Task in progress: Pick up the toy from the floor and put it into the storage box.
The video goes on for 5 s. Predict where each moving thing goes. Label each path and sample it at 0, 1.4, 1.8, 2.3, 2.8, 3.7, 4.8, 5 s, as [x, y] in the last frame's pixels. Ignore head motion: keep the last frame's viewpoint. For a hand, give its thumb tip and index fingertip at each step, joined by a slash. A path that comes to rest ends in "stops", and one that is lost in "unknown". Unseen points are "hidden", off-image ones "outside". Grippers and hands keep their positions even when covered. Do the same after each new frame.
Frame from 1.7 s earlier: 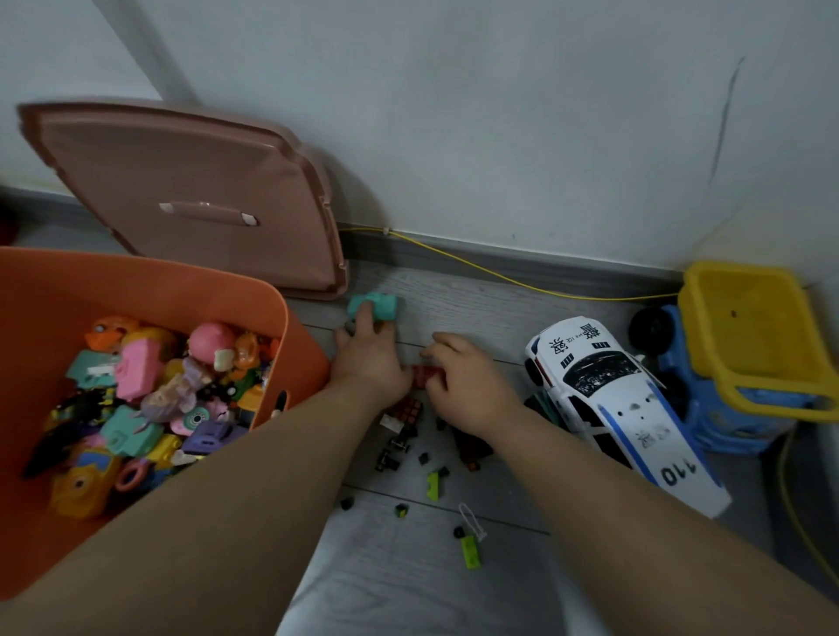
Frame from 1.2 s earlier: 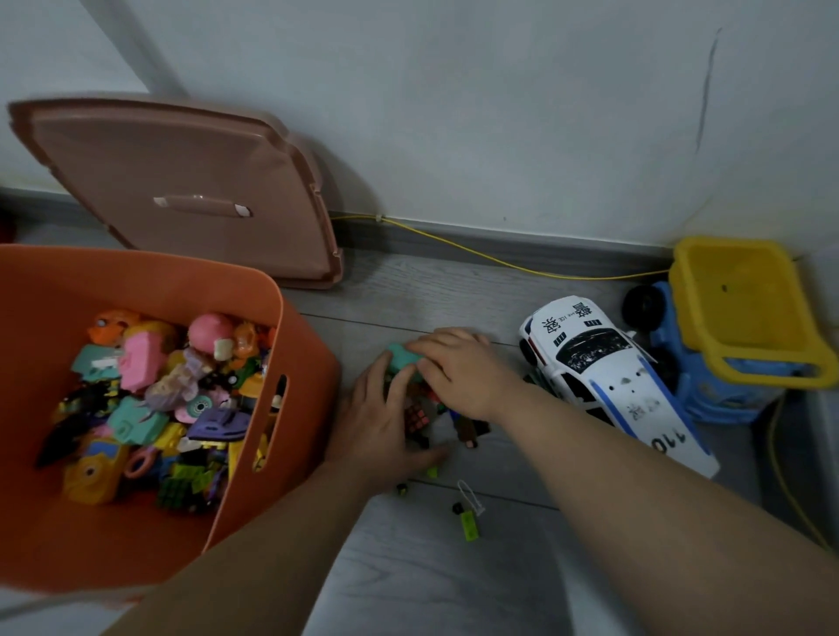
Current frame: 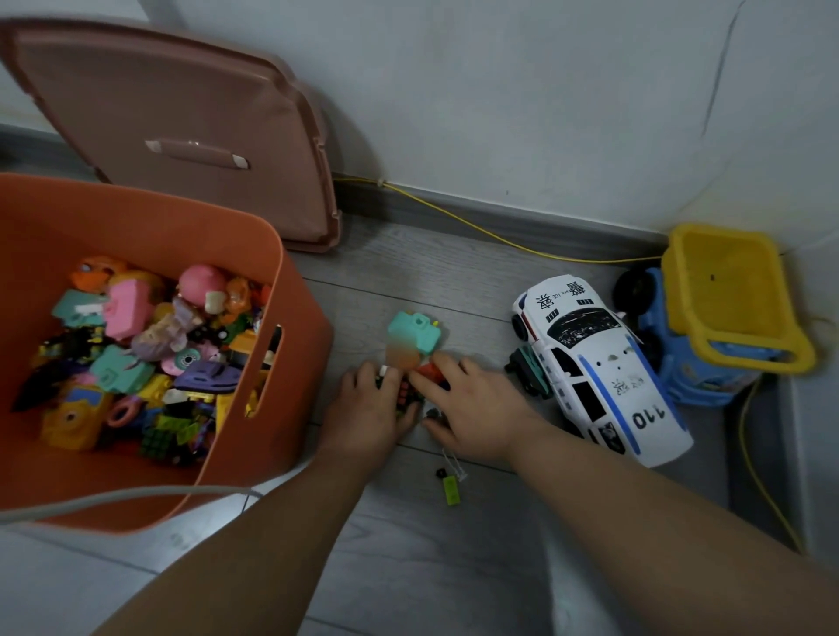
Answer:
mini puzzle cube: [404, 392] [143, 351] outside hidden hidden hidden hidden hidden
red toy block: [430, 374] [363, 208] [202, 272] [214, 303] [225, 334] stops
left hand: [414, 406]/[393, 384] [331, 316]/[309, 280] [102, 311]/[54, 276] [181, 305]/[146, 252] [423, 341]/[412, 279] [410, 476]/[377, 388] [400, 394]/[386, 395] [398, 389]/[380, 397]
right hand: [425, 419]/[414, 368] [372, 217]/[356, 213] [123, 279]/[107, 277] [151, 218]/[214, 243] [426, 400]/[452, 326] [436, 492]/[445, 410] [420, 400]/[432, 390] [425, 395]/[440, 389]

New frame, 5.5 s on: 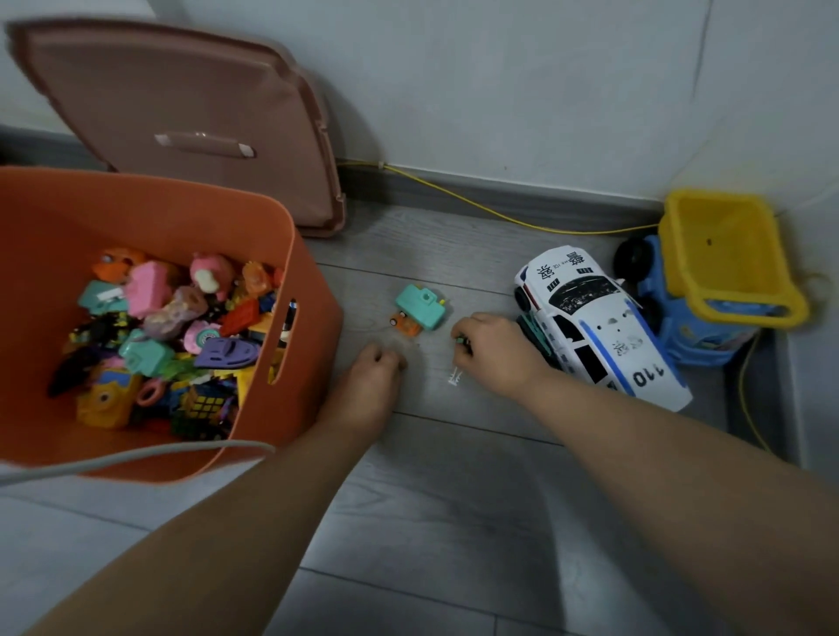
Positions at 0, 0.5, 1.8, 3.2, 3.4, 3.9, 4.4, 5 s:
small orange toy figure: [406, 324] [406, 324] [406, 324] [401, 320] [409, 340] [446, 370] [474, 333] [475, 350]
handful of small building bricks: [463, 344] [423, 254] hidden hidden hidden hidden hidden hidden
left hand: [395, 371]/[405, 366] [397, 321]/[405, 312] [339, 283]/[272, 186] [417, 323]/[385, 293] [413, 337]/[400, 322] [410, 347]/[412, 331] [406, 332]/[402, 306] [424, 334]/[415, 283]
right hand: [462, 345]/[455, 334] [409, 265]/[406, 247] [347, 208]/[352, 165] [458, 374]/[445, 366] [457, 371]/[441, 358] [443, 360]/[457, 333] [484, 342]/[469, 330] [471, 368]/[461, 365]

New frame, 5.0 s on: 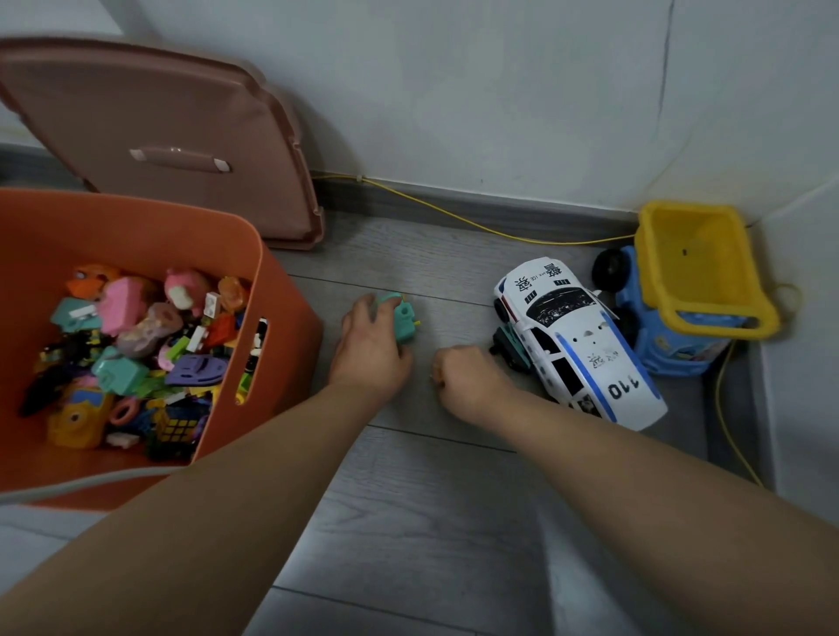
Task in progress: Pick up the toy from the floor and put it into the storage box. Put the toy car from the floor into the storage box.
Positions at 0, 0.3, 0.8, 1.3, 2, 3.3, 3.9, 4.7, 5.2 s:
white toy police car: [577, 341] [577, 341] [577, 341] [577, 341] [577, 341] [577, 341] [521, 334] [101, 206] [136, 278]
teal plastic toy: [399, 317] [400, 338] [389, 324] [194, 307] hidden hidden hidden hidden hidden
small orange toy figure: [454, 362] [454, 371] [464, 340] [175, 233] hidden hidden hidden hidden hidden
left hand: [402, 347]/[393, 295] [408, 373]/[408, 333] [395, 349]/[396, 304] [140, 331]/[131, 263] outside [430, 367]/[431, 308] [371, 339]/[380, 276] outside [7, 285]/outside
right hand: [449, 380]/[440, 376] [462, 378]/[446, 376] [469, 351]/[454, 347] [225, 250]/[194, 243] outside [583, 416]/[636, 326] [515, 409]/[570, 354] [107, 304]/[79, 176] [127, 330]/[105, 279]

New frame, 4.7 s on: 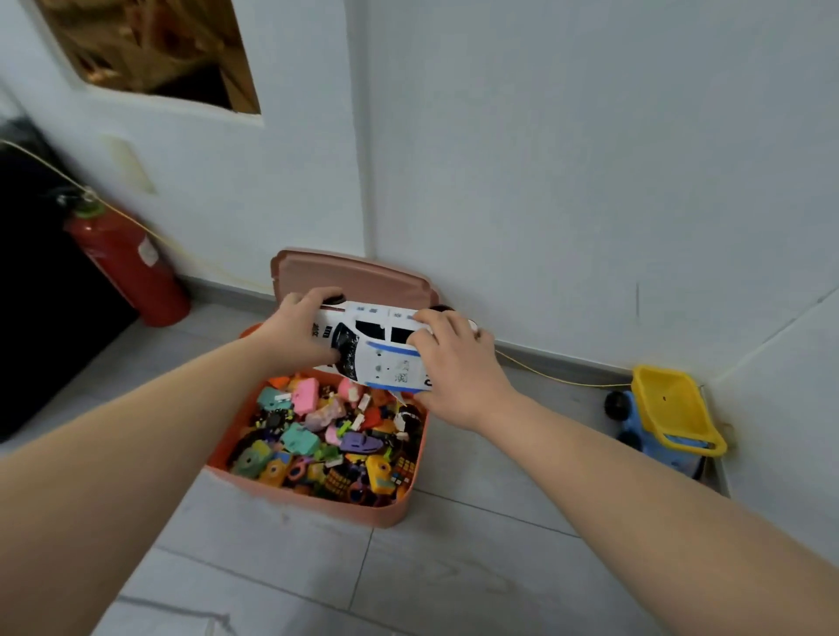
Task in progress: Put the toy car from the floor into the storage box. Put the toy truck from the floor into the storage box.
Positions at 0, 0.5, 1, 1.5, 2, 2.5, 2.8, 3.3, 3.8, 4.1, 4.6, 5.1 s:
white toy police car: [387, 346] [335, 379] [338, 376] [348, 384] [337, 377] stops
small dark green toy vehicle: [540, 454] [540, 454] [540, 454] [540, 454] [540, 454] [540, 454] [533, 445] [533, 453] [519, 414] [448, 391] hidden hidden
left hand: [336, 355]/[340, 288] [290, 377]/[282, 327] [309, 384]/[299, 333] [323, 378]/[326, 326] [462, 383]/[469, 346] [497, 444]/[501, 410] [486, 452]/[482, 418] [493, 447]/[489, 411] [486, 396]/[488, 356] [426, 376]/[427, 336] [421, 379]/[421, 339] [522, 408]/[519, 363]
right hand: [413, 392]/[417, 340] [358, 409]/[354, 379] [363, 403]/[357, 387] [378, 397]/[365, 367] [497, 422]/[498, 395] [541, 473]/[546, 439] [524, 469]/[521, 428] [530, 469]/[526, 468] [514, 427]/[511, 418] [447, 403]/[444, 398] [467, 412]/[457, 396] [628, 445]/[627, 417]

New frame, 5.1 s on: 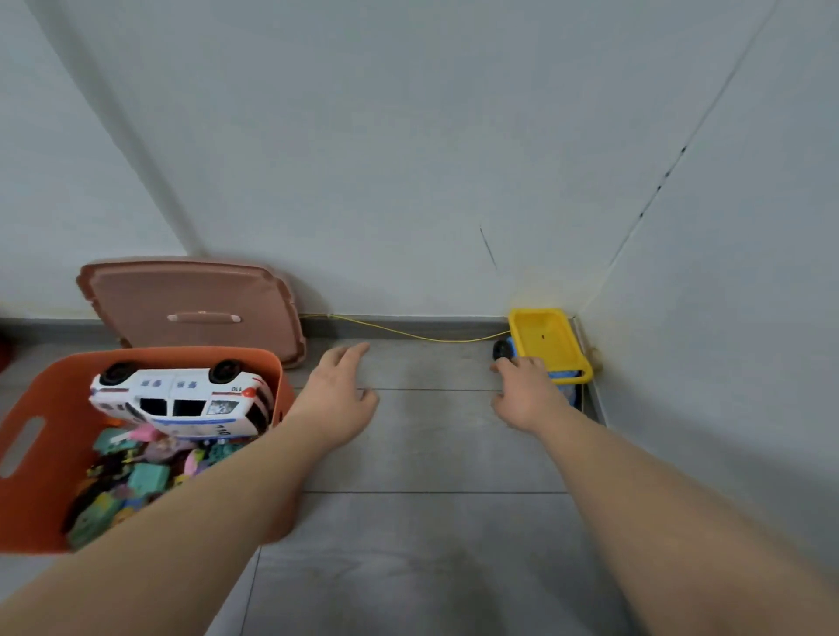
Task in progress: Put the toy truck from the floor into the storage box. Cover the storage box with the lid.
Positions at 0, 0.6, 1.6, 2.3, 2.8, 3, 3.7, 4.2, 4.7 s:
orange storage box: [138, 449] [138, 449] [138, 449] [138, 449] [138, 449] [138, 449] [176, 454] [302, 450] [330, 452]
yellow and blue toy truck: [547, 351] [543, 363] [319, 337] [107, 466] [99, 486] [93, 491] [270, 501] stops
left hand: [369, 387]/[364, 340] [413, 405]/[402, 364] [275, 305]/[266, 300] [49, 455]/[69, 439] [51, 458]/[57, 453] [45, 467]/[52, 438] [45, 471]/[34, 452] [197, 449]/[186, 455] [203, 379]/[190, 410]
right hand: [496, 395]/[496, 367] [519, 401]/[527, 374] [358, 391]/[343, 372] [172, 498]/[139, 482] [174, 520]/[135, 512] [174, 515]/[126, 515] [279, 460]/[250, 409] [401, 445]/[383, 433] [385, 415]/[387, 384]

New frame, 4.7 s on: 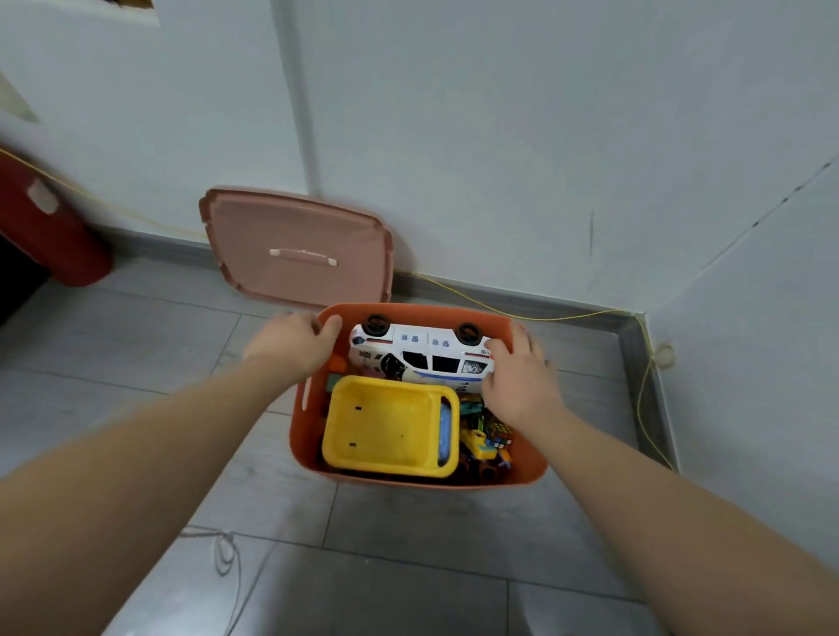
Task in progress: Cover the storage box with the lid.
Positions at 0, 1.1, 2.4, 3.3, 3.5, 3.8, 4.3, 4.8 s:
orange storage box: [417, 397] [410, 446] [410, 446] [410, 446] [410, 446] hidden hidden hidden
pink box lid: [302, 250] [298, 245] [446, 349] [425, 393] [424, 392] [422, 394] [424, 394] [441, 394]
left hand: [336, 312]/[316, 338] [290, 281]/[278, 251] [342, 410]/[343, 386] [365, 440]/[377, 349] [357, 455]/[369, 352] [360, 456]/[367, 355] [379, 414]/[361, 345] [408, 396]/[365, 331]
right hand: [489, 371]/[490, 344] [369, 256]/[371, 212] [565, 412]/[559, 398] [494, 443]/[479, 388] [474, 444]/[468, 369] [472, 459]/[469, 374] [485, 412]/[486, 361] [519, 382]/[542, 354]

